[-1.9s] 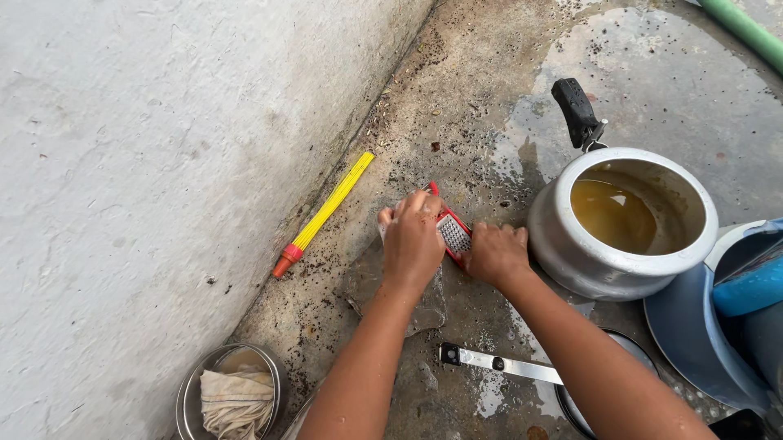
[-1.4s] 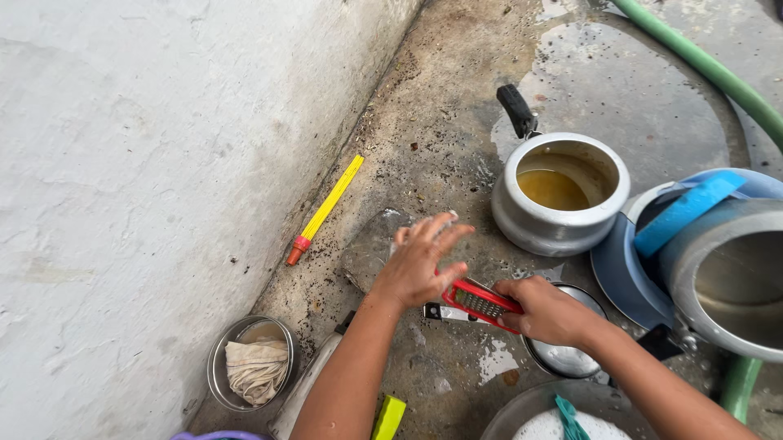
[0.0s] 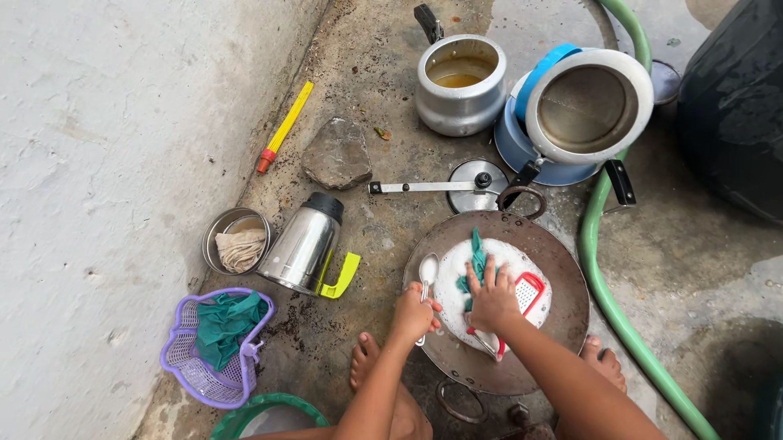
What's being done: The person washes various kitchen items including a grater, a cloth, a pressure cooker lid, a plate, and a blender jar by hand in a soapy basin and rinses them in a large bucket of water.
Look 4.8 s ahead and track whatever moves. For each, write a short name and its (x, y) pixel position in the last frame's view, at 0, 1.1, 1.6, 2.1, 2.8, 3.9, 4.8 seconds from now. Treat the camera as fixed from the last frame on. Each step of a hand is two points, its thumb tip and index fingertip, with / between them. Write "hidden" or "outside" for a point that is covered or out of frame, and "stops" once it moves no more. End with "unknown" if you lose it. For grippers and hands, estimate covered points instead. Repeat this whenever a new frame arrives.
steel spoon: (426, 281) (445, 286) (439, 284) (439, 282) hidden (499, 253) hidden
teal scrubbing cloth: (475, 263) (469, 299) (491, 268) (468, 281) (479, 282) (517, 307) (502, 345)
left hand: (425, 298)/(428, 292) (439, 307)/(438, 301) (433, 308)/(443, 305) (431, 310)/(438, 301) (461, 332)/(463, 339) (494, 290)/(508, 285) (501, 302)/(521, 281)
right hand: (464, 317)/(469, 262) (473, 327)/(475, 289) (499, 280)/(500, 248) (460, 317)/(446, 290) (465, 289)/(476, 292) (545, 263)/(504, 275) (611, 296)/(597, 290)

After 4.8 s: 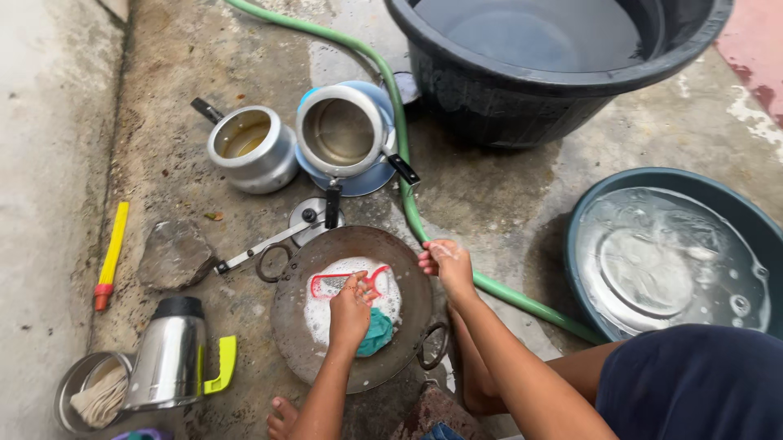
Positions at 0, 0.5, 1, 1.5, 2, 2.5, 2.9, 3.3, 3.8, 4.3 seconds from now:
red grater with peeler: (339, 285) (339, 285) (312, 290) (202, 312) (277, 297) (288, 309) (267, 310) (277, 309) (276, 308) (235, 318)
teal scrubbing cloth: (376, 331) (352, 315) (390, 259) (316, 308) (302, 298) (314, 274) (338, 316) (352, 270) (298, 248) (298, 332)
left hand: (358, 296)/(366, 270) (319, 314)/(309, 302) (341, 306)/(330, 287) (239, 302)/(260, 300) (302, 299)/(322, 286) (317, 289)/(340, 284) (299, 300)/(328, 297) (323, 285)/(329, 286) (317, 285)/(325, 275) (260, 298)/(296, 268)
right hand: (439, 244)/(430, 245) (368, 339)/(348, 305) (393, 270)/(392, 251) (335, 321)/(307, 302) (302, 282)/(304, 270) (320, 269)/(320, 257) (336, 304)/(325, 307) (346, 251)/(347, 252) (308, 246)/(304, 232) (312, 334)/(305, 315)

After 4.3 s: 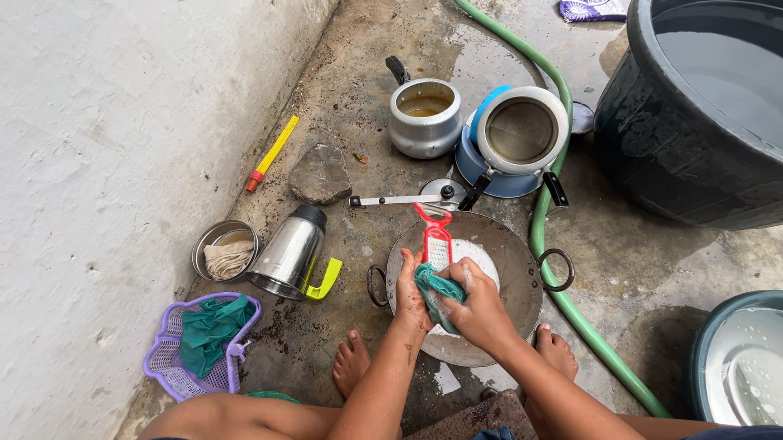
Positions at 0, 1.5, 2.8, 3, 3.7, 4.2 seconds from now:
red grater with peeler: (437, 249) (440, 230) (462, 277) (455, 279) (470, 291) (436, 295)
teal scrubbing cloth: (437, 291) (432, 265) (507, 246) (530, 215) (510, 238) (548, 250)
left hand: (400, 248)/(436, 238) (418, 236)/(455, 238) (462, 276)/(472, 279) (457, 280)/(466, 277) (471, 294)/(468, 294) (438, 295)/(439, 295)
right hand: (445, 299)/(446, 280) (434, 284)/(437, 260) (526, 207)/(528, 247) (568, 183)/(524, 193) (532, 213)/(513, 221) (590, 248)/(564, 236)

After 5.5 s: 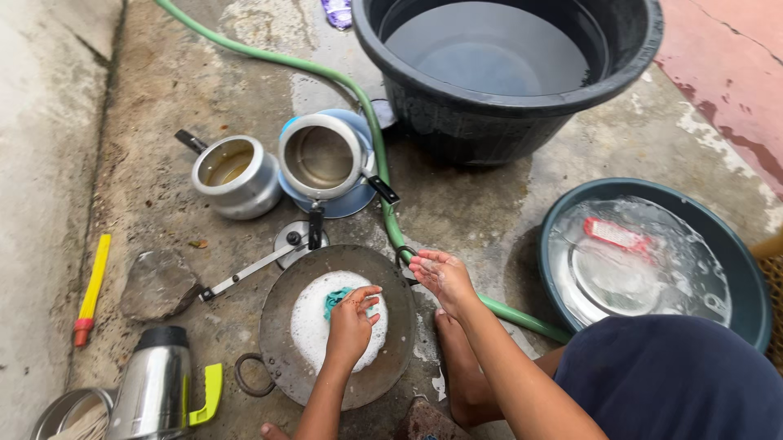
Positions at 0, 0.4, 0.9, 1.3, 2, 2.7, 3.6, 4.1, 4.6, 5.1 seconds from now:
teal scrubbing cloth: (338, 303) (338, 303) (338, 303) (338, 303) (338, 303) (329, 290) (359, 320) (350, 324) (350, 320) (330, 299)
pressure cooker lid with long handle: (300, 244) (300, 244) (301, 248) (310, 247) (300, 283) (295, 285) (320, 286) (344, 315) (353, 315) (348, 320)
left hand: (363, 312)/(380, 290) (291, 320)/(306, 295) (269, 308)/(267, 285) (258, 318)/(255, 299) (228, 346)/(231, 348) (236, 353)/(234, 350) (285, 350)/(291, 359) (313, 376)/(315, 384) (315, 371)/(318, 373) (312, 371)/(316, 375)
right hand: (427, 257)/(423, 251) (347, 264)/(342, 260) (307, 247)/(299, 240) (293, 243)/(292, 244) (282, 253)/(284, 237) (316, 299)/(335, 286) (370, 288)/(355, 304) (353, 312)/(363, 305) (362, 322)/(358, 315) (343, 293)/(340, 283)

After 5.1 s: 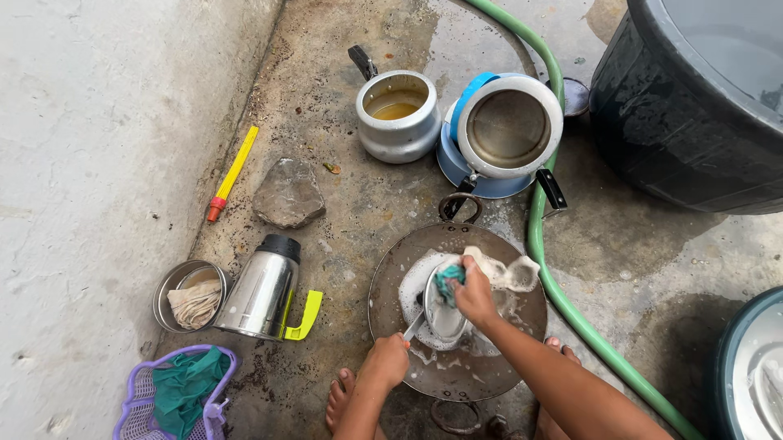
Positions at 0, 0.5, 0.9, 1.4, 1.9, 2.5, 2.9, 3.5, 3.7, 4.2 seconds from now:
teal scrubbing cloth: (448, 282) (472, 284) (432, 328) (485, 310) (472, 269) (419, 257) (430, 368) (423, 294) (429, 307) (447, 276)
pressure cooker lid with long handle: (443, 306) (434, 295) (420, 277) (434, 302) (437, 301) (375, 262) (403, 288) (437, 324) (433, 332) (419, 312)
left hand: (402, 345)/(402, 349) (386, 332)/(381, 343) (373, 323)/(363, 326) (393, 349)/(393, 341) (394, 351)/(394, 342) (339, 321)/(333, 325) (364, 338)/(360, 337) (403, 352)/(408, 359) (405, 356)/(411, 361) (388, 342)/(385, 350)
right hand: (455, 280)/(457, 268) (480, 304)/(470, 282) (432, 348)/(435, 317) (480, 300)/(471, 286) (476, 271)/(476, 258) (406, 290)/(407, 259) (452, 361)/(438, 347) (423, 302)/(444, 274) (457, 275)/(449, 274) (485, 244)/(471, 249)

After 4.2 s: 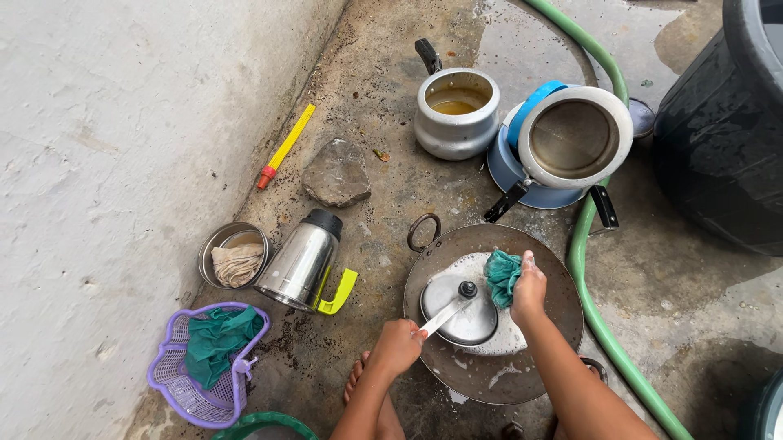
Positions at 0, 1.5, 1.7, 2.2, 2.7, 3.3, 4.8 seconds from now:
teal scrubbing cloth: (502, 276) (518, 326) (531, 334) stops
pressure cooker lid with long handle: (459, 308) (464, 297) (508, 277) outside outside outside outside
left hand: (425, 332)/(420, 340) (432, 330)/(422, 354) (476, 328)/(451, 330) outside outside outside outside
right hand: (531, 254)/(515, 257) (516, 309)/(508, 296) (564, 312)/(549, 297) outside outside outside outside

